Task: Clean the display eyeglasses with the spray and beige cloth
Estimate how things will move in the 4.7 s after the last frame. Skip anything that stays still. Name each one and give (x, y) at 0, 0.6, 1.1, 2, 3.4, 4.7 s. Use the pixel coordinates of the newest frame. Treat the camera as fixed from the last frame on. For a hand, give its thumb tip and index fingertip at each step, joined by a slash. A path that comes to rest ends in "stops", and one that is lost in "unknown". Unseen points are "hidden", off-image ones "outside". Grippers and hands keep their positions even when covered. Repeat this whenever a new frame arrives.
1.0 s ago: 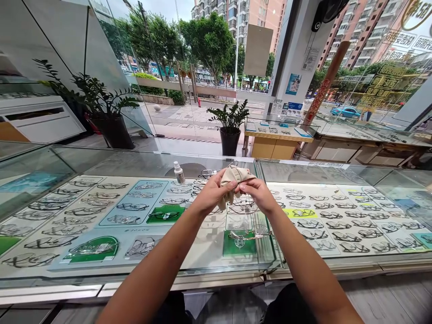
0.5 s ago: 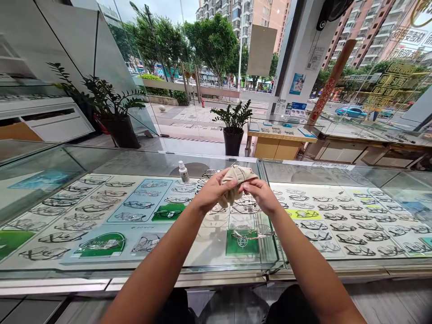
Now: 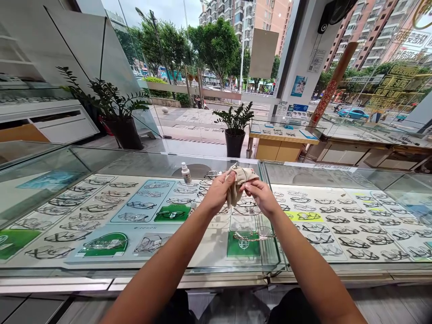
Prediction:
beige cleaning cloth: (238, 181) (243, 190) (245, 193) (245, 196) (241, 193) (244, 194)
thin-framed eyeglasses: (246, 179) (255, 177) (250, 182) (248, 182) stops
left hand: (236, 172)/(242, 177) (244, 179)/(250, 186) (253, 190)/(255, 186) (247, 180)/(252, 181) (250, 190)/(253, 182) (253, 190)/(252, 183)
right hand: (244, 185)/(240, 190) (261, 174)/(256, 175) (252, 179)/(246, 179) (249, 180)/(244, 179) (250, 179)/(247, 179) (250, 179)/(248, 180)

